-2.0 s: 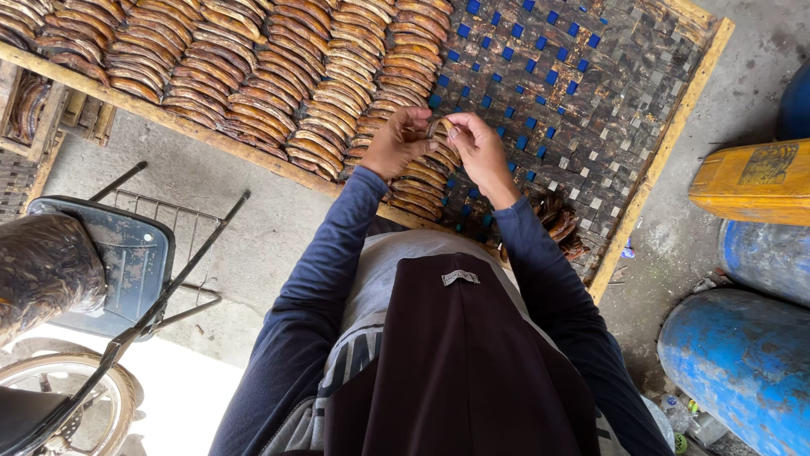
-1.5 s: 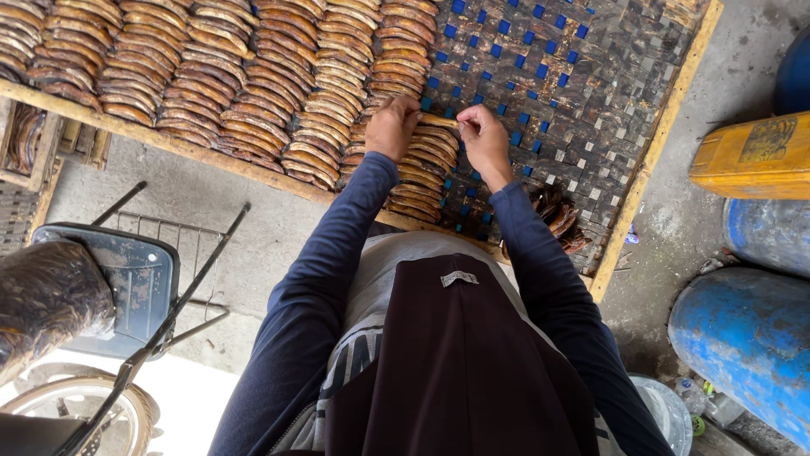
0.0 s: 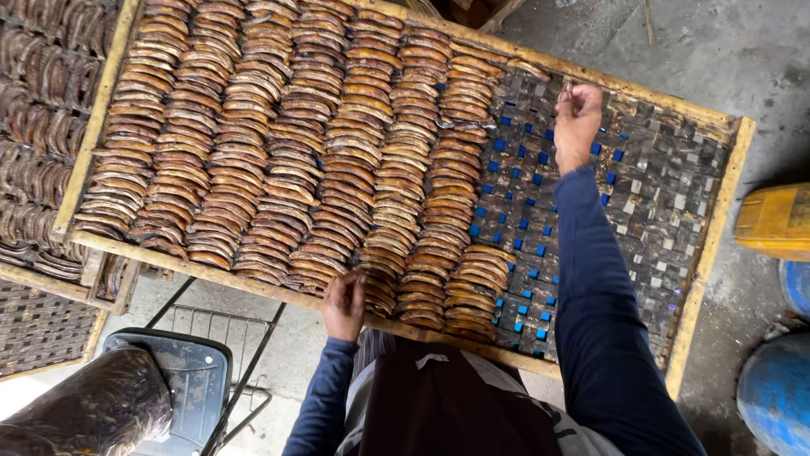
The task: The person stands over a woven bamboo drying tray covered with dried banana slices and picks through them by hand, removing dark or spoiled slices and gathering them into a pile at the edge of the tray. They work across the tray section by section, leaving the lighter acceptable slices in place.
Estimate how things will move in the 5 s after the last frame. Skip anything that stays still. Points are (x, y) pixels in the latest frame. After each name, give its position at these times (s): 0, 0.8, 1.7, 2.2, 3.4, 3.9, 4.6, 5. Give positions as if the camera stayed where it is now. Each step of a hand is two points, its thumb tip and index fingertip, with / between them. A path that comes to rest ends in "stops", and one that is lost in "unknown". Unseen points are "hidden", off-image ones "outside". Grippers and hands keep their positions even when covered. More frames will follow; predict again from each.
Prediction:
brown dried banana slice: (568, 91) (491, 235) (493, 240) (486, 235) (486, 235) hidden hidden hidden
bunch of dark banana slices: hidden hidden hidden (596, 310) (530, 270) (495, 258) (422, 240) (446, 226)
dark dried banana slice: hidden hidden hidden hidden hidden hidden (470, 228) (489, 228)
left hand: (362, 277)/(358, 274) (476, 240)/(474, 226) (476, 245)/(484, 239) (526, 295)/(538, 291) (521, 257)/(541, 259) (499, 250)/(512, 242) (429, 240)/(427, 229) (459, 232)/(451, 221)
right hand: (564, 87)/(573, 82) (511, 239)/(515, 233) (599, 285)/(600, 280) (588, 311)/(611, 304) (575, 283)/(578, 272) (522, 278)/(531, 259) (475, 221)/(477, 219) (503, 227)/(499, 222)

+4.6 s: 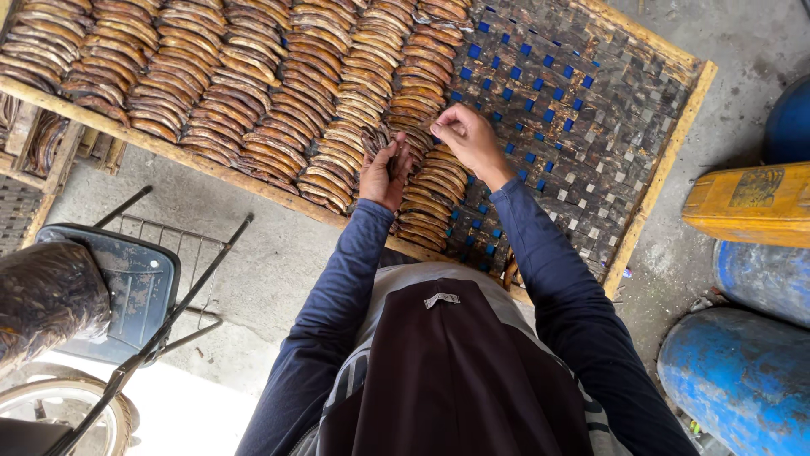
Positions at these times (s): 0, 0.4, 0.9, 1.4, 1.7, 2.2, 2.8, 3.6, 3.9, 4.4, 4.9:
bunch of dark banana slices: (385, 147) (410, 137) (427, 142) (408, 142) (404, 129) (426, 132) (427, 134) (438, 114) (426, 111) (428, 125) (429, 136)
dark dried banana slice: (433, 134) (452, 144) (454, 144) hidden hidden hidden hidden hidden hidden hidden hidden
curved dried banana slice: hidden hidden hidden (443, 131) (448, 130) (458, 138) hidden hidden hidden hidden hidden
left hand: (391, 146)/(391, 137) (422, 144)/(416, 134) (424, 140)/(430, 142) (412, 136)/(414, 133) (407, 117)/(405, 110) (421, 119)/(437, 114) (423, 126)/(433, 117) (445, 122)/(437, 104) (436, 109)/(435, 105) (439, 124)/(436, 118) (428, 124)/(435, 122)
right hand: (439, 130)/(441, 128) (466, 146)/(463, 140) (472, 143)/(474, 136) (452, 130)/(457, 123) (462, 130)/(467, 127) (478, 143)/(476, 139) (441, 142)/(451, 112) (472, 130)/(477, 127) (481, 139)/(476, 137) (442, 140)/(451, 122) (469, 130)/(464, 125)

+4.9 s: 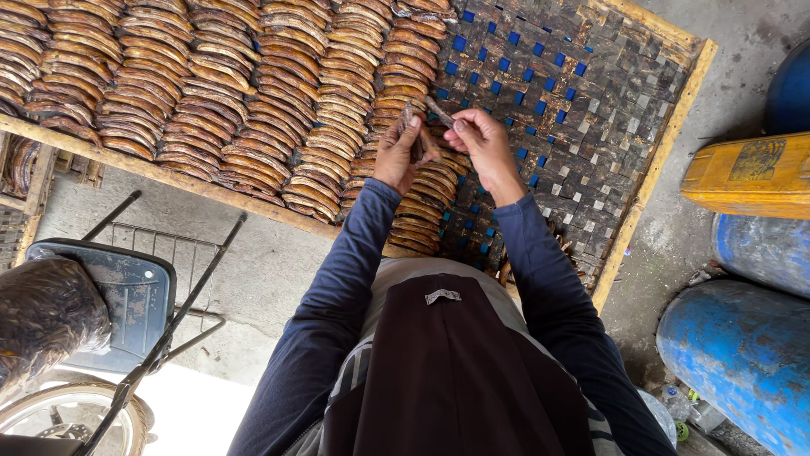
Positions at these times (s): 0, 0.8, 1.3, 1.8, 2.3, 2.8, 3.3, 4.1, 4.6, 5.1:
bunch of dark banana slices: (415, 133) (377, 149) (405, 145) (391, 145) (381, 155) (397, 151) (418, 154) hidden hidden hidden
left hand: (414, 121)/(421, 118) (379, 138)/(382, 139) (411, 148)/(408, 134) (394, 142)/(394, 137) (381, 153)/(378, 144) (386, 144)/(398, 138) (408, 142)/(423, 138) (442, 90)/(438, 80) (436, 99)/(436, 78) (439, 98)/(441, 88)
right hand: (457, 124)/(452, 120) (451, 112)/(447, 103) (452, 98)/(451, 90) (462, 115)/(476, 108) (446, 109)/(448, 97) (464, 83)/(460, 78) (430, 144)/(432, 126) (464, 91)/(464, 82) (475, 103)/(477, 99) (459, 91)/(458, 82)

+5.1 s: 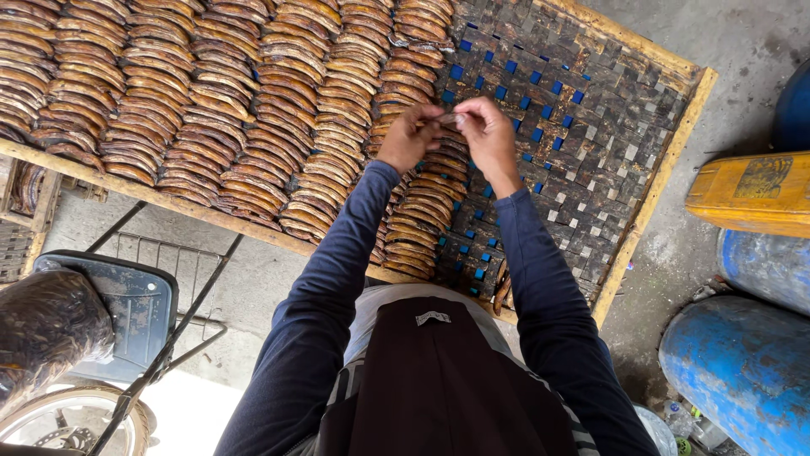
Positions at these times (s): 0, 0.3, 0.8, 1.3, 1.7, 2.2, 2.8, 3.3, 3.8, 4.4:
thick bunch of dark banana slices: hidden hidden hidden (551, 284) (551, 284) (567, 277) (484, 264) (450, 228) (422, 198) (389, 189)
brown dried banana slice: hidden hidden hidden hidden hidden hidden hidden hidden (453, 209) (447, 91)
left hand: (437, 123)/(439, 113) (438, 110)/(435, 101) (409, 129)/(410, 119) (404, 246)/(404, 240) (482, 283)/(483, 269) (483, 269)/(484, 259) (482, 215)/(507, 235) (432, 200)/(464, 209) (409, 172)/(429, 186) (392, 177)/(398, 184)
right hand: (457, 117)/(456, 108) (469, 114)/(467, 108) (513, 154)/(513, 149) (557, 293)/(562, 278) (567, 313)/(541, 290) (561, 287)/(576, 269) (506, 279)/(499, 262) (459, 248)/(472, 228) (483, 187)/(482, 181) (450, 84)/(453, 77)

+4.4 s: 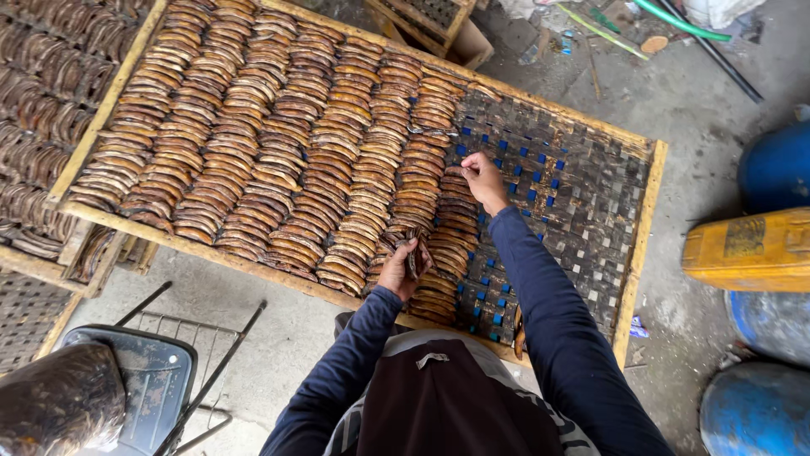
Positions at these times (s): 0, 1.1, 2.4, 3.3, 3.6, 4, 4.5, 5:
thick bunch of dark banana slices: (410, 251) (403, 259) (398, 260) (401, 265) (403, 260) (413, 248) (420, 255) (409, 260)
dark dried banana slice: hidden hidden (482, 164) (461, 165) (460, 168) hidden hidden hidden
dark dried banana slice: hidden hidden hidden hidden hidden hidden (434, 227) (462, 159)
left hand: (413, 240)/(418, 247) (400, 246)/(408, 251) (384, 250)/(398, 239) (387, 256)/(398, 246) (391, 250)/(402, 235) (395, 241)/(412, 225) (424, 246)/(422, 239) (415, 250)/(412, 249)
right hand: (458, 164)/(460, 159) (447, 172)/(442, 170) (486, 167)/(486, 157) (467, 151)/(462, 146) (481, 155)/(475, 153) (425, 259)/(428, 235) (452, 228)/(448, 221) (466, 151)/(467, 144)

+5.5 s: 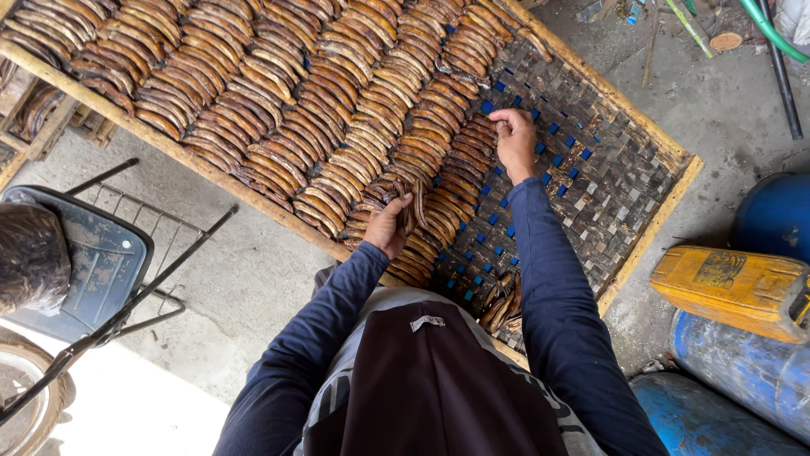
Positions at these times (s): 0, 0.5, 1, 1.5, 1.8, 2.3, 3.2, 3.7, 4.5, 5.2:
brown dried banana slice: hidden hidden (461, 123) (491, 116) (494, 118) (494, 118) hidden hidden hidden hidden
dark dried banana slice: hidden hidden hidden hidden hidden (437, 180) (493, 112) (497, 111) hidden hidden
left hand: (407, 197)/(406, 196) (404, 191)/(410, 188) (399, 189)/(408, 186) (400, 191)/(404, 193) (405, 193)/(409, 192) (411, 195)/(416, 192) (403, 192)/(412, 185) (414, 191)/(419, 182) (404, 188)/(412, 186) (411, 192)/(419, 193)
right hand: (496, 119)/(492, 113) (423, 214)/(431, 201) (476, 122)/(475, 120) (504, 113)/(501, 108) (461, 155)/(464, 146) (444, 194)/(446, 181) (501, 114)/(501, 104) (429, 206)/(439, 189) (493, 89)/(497, 82) (511, 99)/(511, 89)

